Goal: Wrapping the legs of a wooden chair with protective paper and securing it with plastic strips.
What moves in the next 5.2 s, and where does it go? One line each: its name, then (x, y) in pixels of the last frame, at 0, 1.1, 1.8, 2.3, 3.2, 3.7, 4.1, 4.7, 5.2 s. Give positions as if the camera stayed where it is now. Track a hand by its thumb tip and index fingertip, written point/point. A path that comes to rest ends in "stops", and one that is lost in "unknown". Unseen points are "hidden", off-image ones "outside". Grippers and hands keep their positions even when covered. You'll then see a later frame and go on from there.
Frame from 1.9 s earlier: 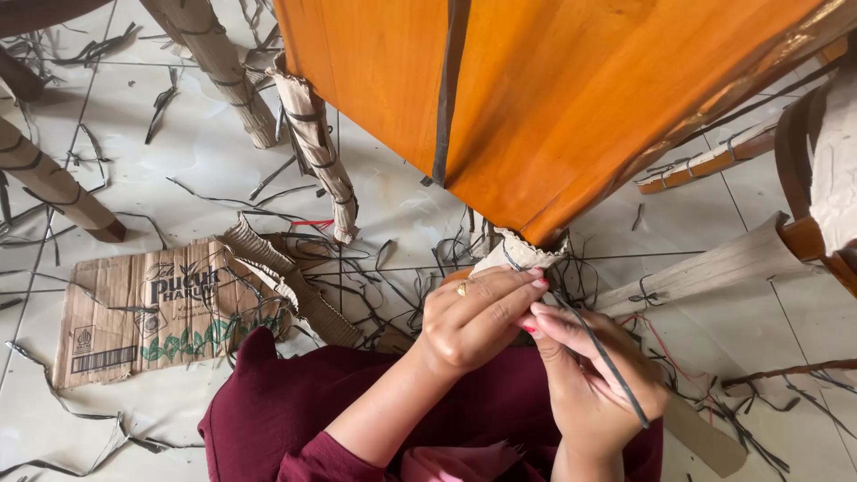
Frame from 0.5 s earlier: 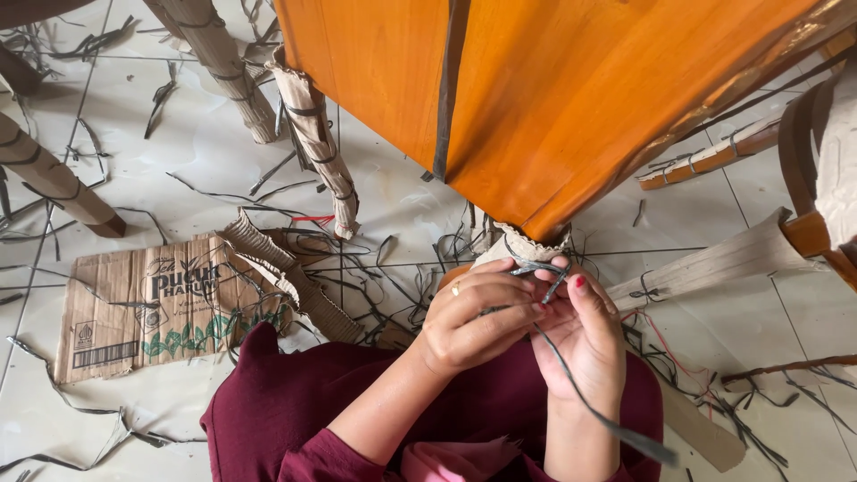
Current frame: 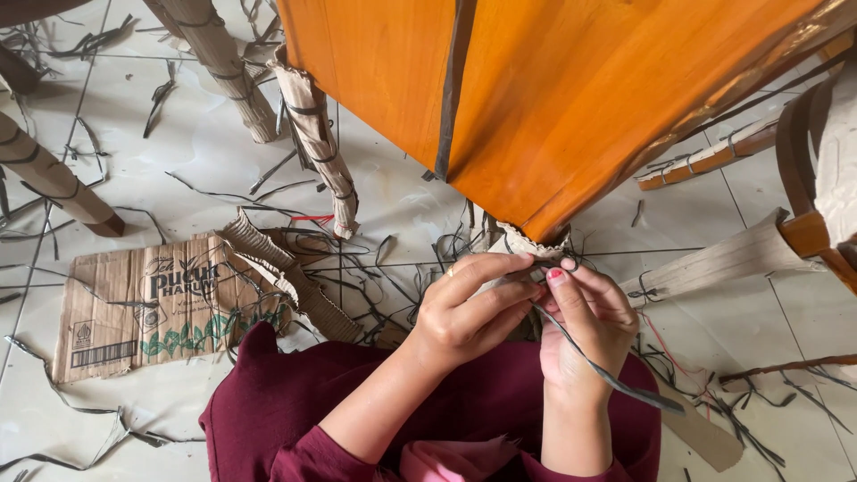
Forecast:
black plastic strip: (549, 288) (543, 276) (549, 277) (541, 267) (546, 269) (561, 286) (557, 275) (543, 279) (545, 266)
left hand: (533, 290)/(536, 285) (529, 299)/(536, 282) (488, 263)/(488, 258) (450, 244)/(449, 244) (533, 272)/(541, 273) (537, 278)/(542, 269) (539, 284)/(548, 270) (526, 282)/(542, 260) (510, 310)/(532, 271)
right hand: (563, 283)/(574, 271) (570, 287)/(581, 262) (632, 296)/(631, 291) (626, 243)/(625, 246) (583, 236)/(576, 247) (572, 325)/(594, 330) (558, 277)/(574, 275) (554, 271)/(543, 279) (541, 290)/(541, 273)

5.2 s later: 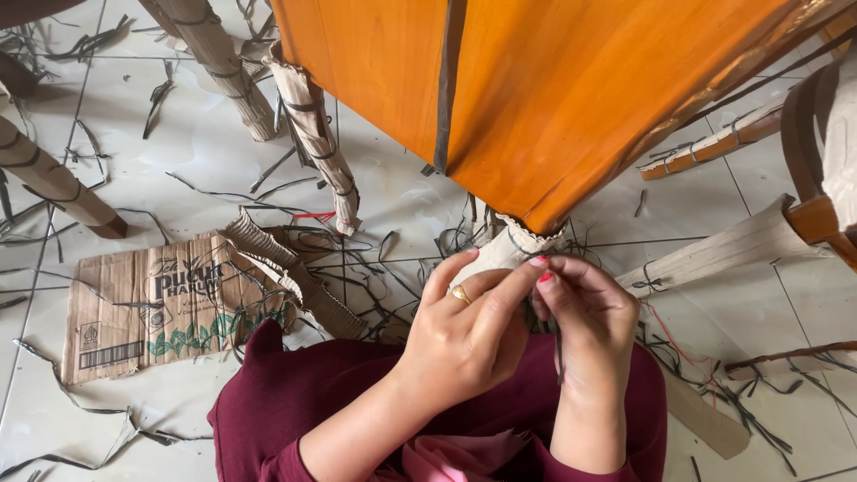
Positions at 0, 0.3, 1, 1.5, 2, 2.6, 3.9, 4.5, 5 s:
black plastic strip: (546, 258) (542, 264) (544, 268) (544, 260) (536, 258) (514, 260) stops
black plastic strip: hidden hidden hidden hidden hidden hidden (497, 274) (469, 316) (527, 282)
left hand: (511, 303)/(533, 263) (522, 286)/(505, 244) (516, 268)/(509, 265) (484, 239)/(474, 255) (451, 242)/(448, 253) (448, 403)/(437, 399) (449, 366)/(447, 370) (443, 288)/(455, 299) (419, 259)/(431, 246)
right hand: (543, 283)/(542, 266) (552, 277)/(546, 263) (548, 288)/(557, 276) (597, 282)/(604, 275) (634, 270)/(599, 271) (486, 323)/(483, 329) (505, 308)/(490, 303) (487, 333)/(486, 334) (593, 296)/(598, 295)

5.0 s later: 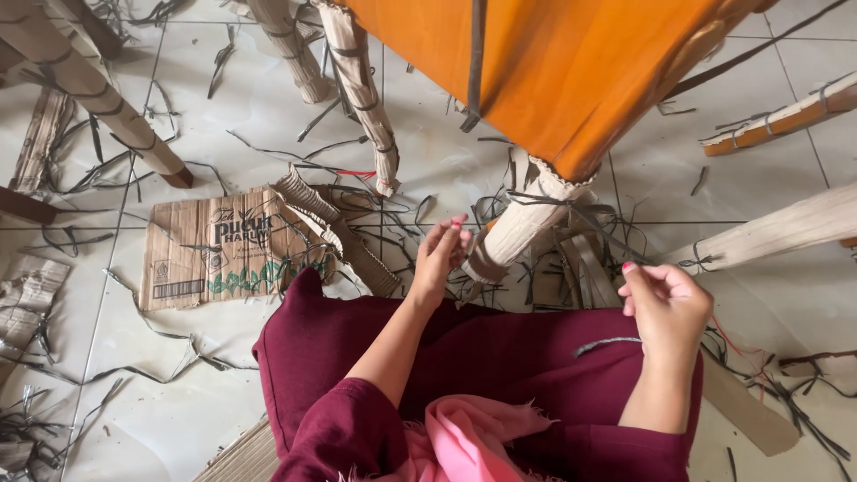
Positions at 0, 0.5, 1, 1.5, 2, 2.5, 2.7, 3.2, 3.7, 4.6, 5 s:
black plastic strip: (562, 254) (531, 241) (535, 237) (516, 227) (522, 227) (503, 228) (536, 245) (560, 257) (548, 272) (541, 247) (540, 243)
left hand: (454, 227)/(467, 216) (529, 244)/(510, 193) (522, 224)/(520, 217) (518, 216)/(518, 211) (525, 219)/(518, 204) (533, 246)/(520, 241) (544, 260)/(534, 256) (536, 263)/(546, 252) (533, 270)/(541, 258) (525, 233)/(527, 214) (533, 274)/(543, 260)
right hand: (631, 271)/(636, 270) (541, 252)/(550, 244) (548, 237)/(557, 221) (517, 230)/(532, 228) (525, 234)/(531, 242) (531, 230)/(536, 240) (541, 238)/(539, 248) (532, 296)/(539, 287) (542, 282)/(558, 265) (548, 267)/(544, 261) (553, 277)/(548, 269)

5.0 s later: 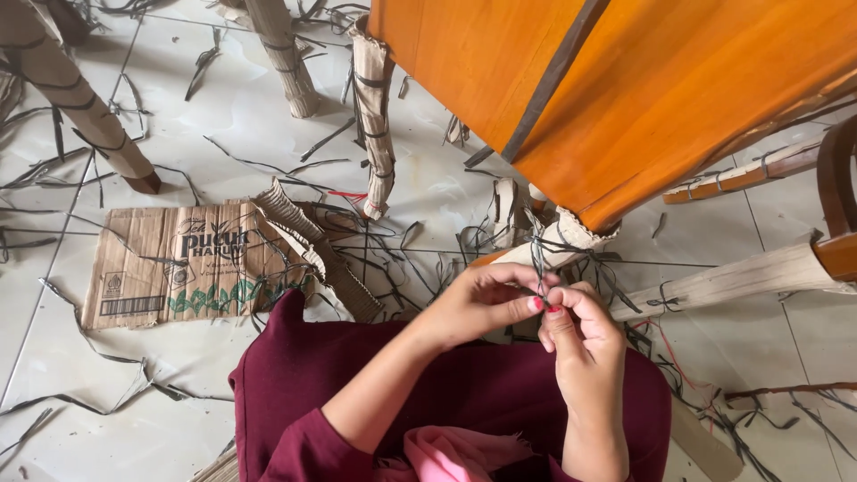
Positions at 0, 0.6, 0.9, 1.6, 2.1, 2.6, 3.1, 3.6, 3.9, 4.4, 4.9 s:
black plastic strip: (541, 274) (520, 284) (516, 288) (546, 270) (562, 282) (548, 301) (558, 289) (548, 279) (555, 305) (550, 278) (545, 282)
left hand: (535, 306)/(545, 293) (460, 232)/(472, 240) (465, 218)/(478, 236) (520, 262)/(507, 262) (541, 304)/(548, 308) (537, 309)/(557, 277) (546, 284)/(551, 294) (538, 271)/(553, 270) (532, 288)/(565, 257) (533, 281)/(549, 270) (538, 286)/(539, 280)
right hand: (550, 308)/(545, 300) (537, 312)/(543, 306) (527, 327)/(525, 339) (571, 267)/(586, 280) (565, 267)/(577, 279) (569, 326)/(576, 321) (548, 295)/(558, 284) (543, 284)/(549, 288) (558, 292)/(552, 288) (549, 288)/(538, 284) (542, 298)/(545, 283)

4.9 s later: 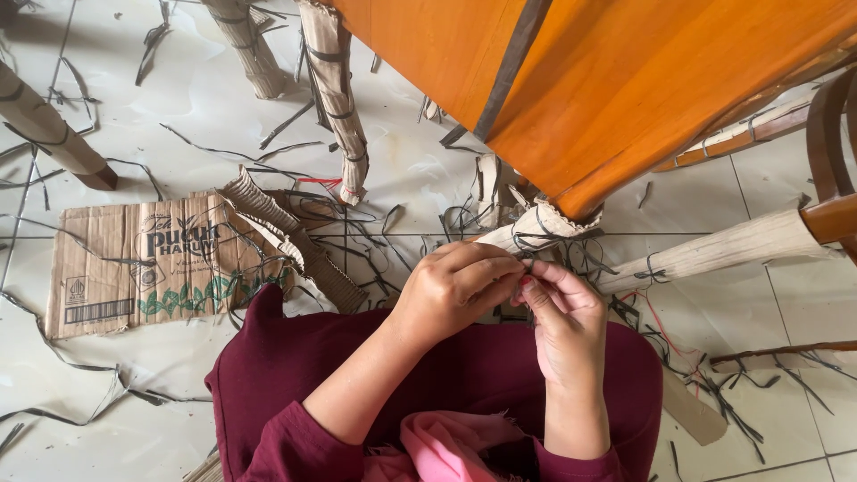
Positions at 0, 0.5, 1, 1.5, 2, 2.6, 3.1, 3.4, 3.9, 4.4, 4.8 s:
black plastic strip: (526, 265) (526, 254) (522, 246) stops
black plastic strip: hidden hidden hidden (409, 285) (425, 321) (503, 270) (501, 263) (501, 259) (501, 252) (500, 253) (469, 235)
left hand: (518, 271)/(519, 266) (484, 241)/(485, 235) (387, 263)/(390, 234) (390, 265)/(388, 241) (445, 280)/(444, 242) (481, 254)/(465, 240) (504, 259)/(487, 239) (499, 249)/(491, 238) (497, 229)/(512, 218) (503, 228)/(505, 227) (497, 229)/(491, 222)
right hand: (524, 282)/(527, 266) (556, 258)/(557, 258) (431, 334)/(423, 319) (413, 307)/(415, 288) (446, 329)/(439, 321) (545, 289)/(540, 279) (517, 271)/(526, 259) (505, 261)/(519, 246) (506, 256)/(530, 237) (500, 262)/(518, 244) (494, 255)/(507, 241)

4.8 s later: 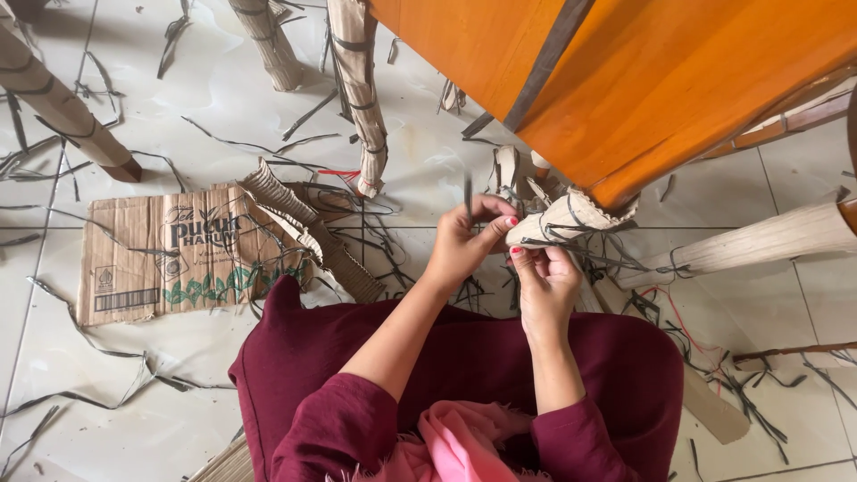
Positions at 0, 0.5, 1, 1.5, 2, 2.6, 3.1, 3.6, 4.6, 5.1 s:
black plastic strip: (489, 225) (505, 243) (526, 262) (535, 263) (530, 276) (525, 259) (537, 272) (526, 270) (525, 273) (522, 263)
left hand: (519, 218)/(513, 212) (485, 263)/(485, 267) (523, 279)/(526, 262) (519, 260)/(529, 260) (522, 256)/(530, 261) (510, 245)/(526, 250) (518, 251)/(528, 263) (518, 251)/(523, 259) (524, 271)/(516, 272) (514, 243)/(511, 247)
right hand: (513, 245)/(527, 232) (513, 245)/(523, 256) (529, 251)/(527, 250) (524, 280)/(521, 278) (536, 276)/(565, 255) (524, 265)/(529, 263) (536, 284)/(538, 277) (535, 278)/(538, 276) (560, 255)/(538, 263) (551, 270)/(522, 292)

